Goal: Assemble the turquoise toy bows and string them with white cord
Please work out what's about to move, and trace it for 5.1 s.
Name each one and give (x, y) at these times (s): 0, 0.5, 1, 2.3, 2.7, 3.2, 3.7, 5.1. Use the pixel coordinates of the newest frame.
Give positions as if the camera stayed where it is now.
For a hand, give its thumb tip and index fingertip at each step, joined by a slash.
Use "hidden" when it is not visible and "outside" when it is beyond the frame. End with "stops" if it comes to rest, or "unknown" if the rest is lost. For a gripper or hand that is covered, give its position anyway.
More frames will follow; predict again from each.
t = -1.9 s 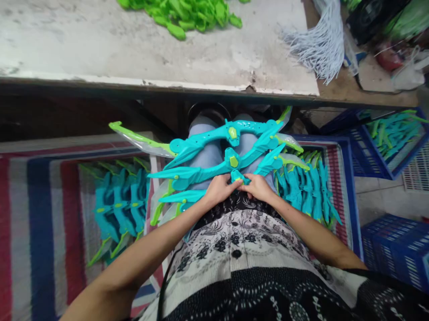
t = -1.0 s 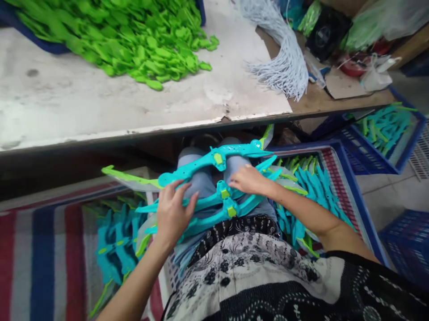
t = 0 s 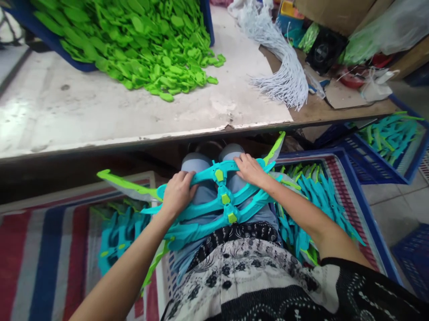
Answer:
turquoise toy bow with green tips: (219, 174) (222, 170) (221, 176) outside (378, 125) (272, 149) (222, 165) (218, 167)
turquoise toy bow with green tips: (225, 198) (225, 198) (226, 199) hidden (222, 211) (228, 210) (216, 210) (220, 189)
turquoise toy bow with green tips: (231, 217) (231, 217) (238, 213) hidden hidden (227, 229) (219, 223) (219, 223)
left hand: (196, 182)/(196, 173) (208, 236)/(214, 241) (219, 202)/(221, 198) unknown
right hand: (237, 171)/(235, 161) (236, 169)/(232, 157) (233, 178)/(232, 171) outside unknown

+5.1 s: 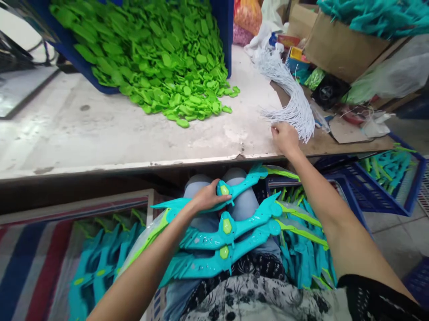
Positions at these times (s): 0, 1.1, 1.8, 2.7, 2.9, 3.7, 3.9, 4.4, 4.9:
turquoise toy bow with green tips: (224, 191) (225, 191) (222, 194) (219, 192) (219, 192) (213, 189) (223, 189) (222, 189) (229, 192)
white cord: (273, 127) (283, 161) (315, 165) (311, 163) (311, 162) (298, 171) (256, 182) (211, 214) (215, 221)
left hand: (230, 195)/(220, 180) (232, 189)/(223, 176) (276, 196)/(274, 192) (296, 194)/(297, 189) (297, 194)/(297, 189) (283, 191)/(283, 194) (215, 179)/(216, 186) (212, 233)/(213, 221) (153, 228)/(159, 235)
right hand: (273, 131)/(269, 130) (283, 149)/(284, 149) (296, 184)/(294, 181) (307, 187)/(305, 190) (305, 187)/(303, 189) (296, 189)/(293, 184) (301, 192)/(300, 186) (213, 203)/(207, 194) (213, 198)/(197, 190)

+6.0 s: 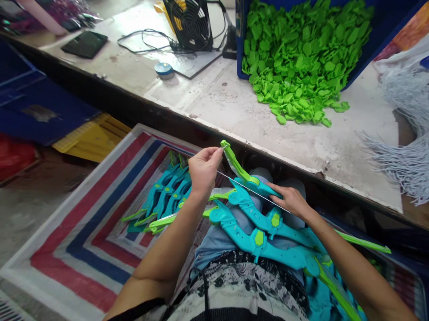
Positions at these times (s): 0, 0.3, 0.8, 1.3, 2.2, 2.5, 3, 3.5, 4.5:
turquoise toy bow with green tips: (285, 199) (284, 201) (280, 204) (277, 206) (288, 205) stops
white cord: (282, 208) (283, 216) (256, 216) (239, 210) (272, 233) (273, 237) (291, 258) (289, 253) (261, 221)
left hand: (224, 148)/(222, 151) (227, 153)/(218, 150) (212, 167)/(210, 169) (205, 172)/(211, 172) (194, 166)/(196, 169) (194, 166)/(194, 171) (202, 176)/(205, 175) (205, 180)/(209, 181) (197, 173)/(200, 163)
right hand: (273, 196)/(265, 183) (269, 199)/(264, 186) (207, 163)/(206, 165) (229, 115)/(232, 121) (201, 167)/(195, 166) (199, 170)/(189, 163) (201, 172)/(201, 176) (205, 177)/(208, 181) (273, 200)/(274, 186)

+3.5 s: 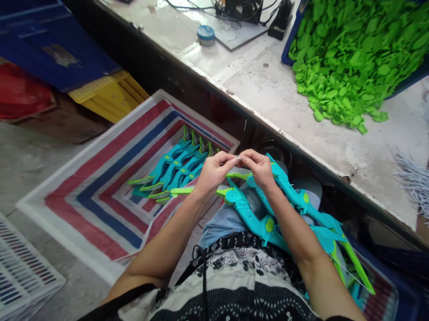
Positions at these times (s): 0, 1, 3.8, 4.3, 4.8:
turquoise toy bow with green tips: (290, 217) (290, 217) (293, 187) (298, 192) (298, 192)
white cord: (318, 242) (290, 209) hidden hidden hidden
left hand: (240, 160)/(240, 162) (235, 151)/(236, 141) unknown
right hand: (240, 156)/(239, 161) (290, 194)/(292, 181) (275, 187)/(279, 169) outside outside

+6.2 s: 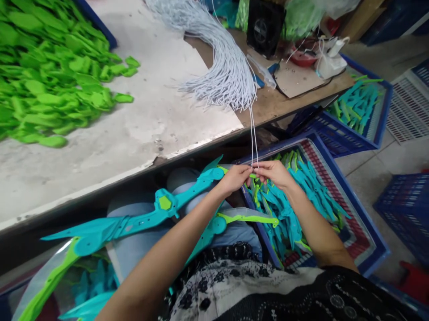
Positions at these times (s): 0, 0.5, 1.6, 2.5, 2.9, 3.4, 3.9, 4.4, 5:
turquoise toy bow with green tips: (165, 204) (165, 204) (165, 204) (165, 204) (175, 203) (153, 207) stops
turquoise toy bow with green tips: (178, 259) (178, 259) (178, 259) (178, 259) (178, 259) (178, 259) (178, 259) (162, 267) (166, 267)
white cord: (252, 138) (260, 147) (258, 143) (264, 149) (224, 178) (170, 205) (166, 213) (161, 226) (161, 226)
white cord: (256, 138) (263, 145) (259, 143) (266, 145) (265, 124) (278, 120) (289, 149) (287, 163) (272, 230)
left hand: (254, 169)/(253, 180) (263, 184)/(259, 192) (255, 185)/(256, 182) (256, 183)/(259, 186) (186, 182)/(187, 185) (64, 269)/(72, 272) unknown
right hand: (254, 170)/(251, 167) (260, 183)/(259, 183) (261, 180)/(261, 183) (259, 177)/(257, 175) (257, 174)/(260, 177) (244, 161)/(247, 163) (282, 212)/(284, 209) (280, 224)/(280, 227) (273, 230)/(270, 216)

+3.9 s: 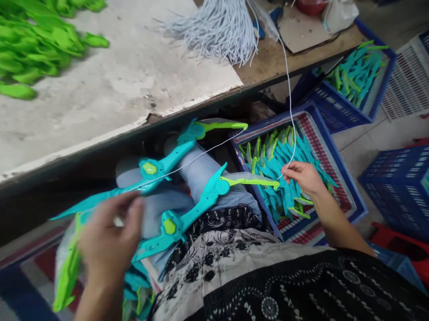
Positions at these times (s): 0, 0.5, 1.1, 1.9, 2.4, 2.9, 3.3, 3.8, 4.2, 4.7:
turquoise toy bow with green tips: (170, 227) (170, 227) (171, 227) (179, 217) (191, 206) (200, 200) (194, 202) (193, 203) (182, 221) (178, 242)
white cord: (291, 107) (288, 124) (270, 190) (149, 279) (150, 300) (132, 281) (129, 277) (128, 277) (132, 277) (139, 307)
right hand: (281, 170)/(283, 170) (279, 183)/(278, 186) (271, 190)/(268, 179) (248, 176)/(245, 159) (166, 248)/(149, 246) (188, 218)/(171, 214) (183, 220)/(169, 214) (181, 223)/(168, 215) (183, 225)/(166, 220) outside

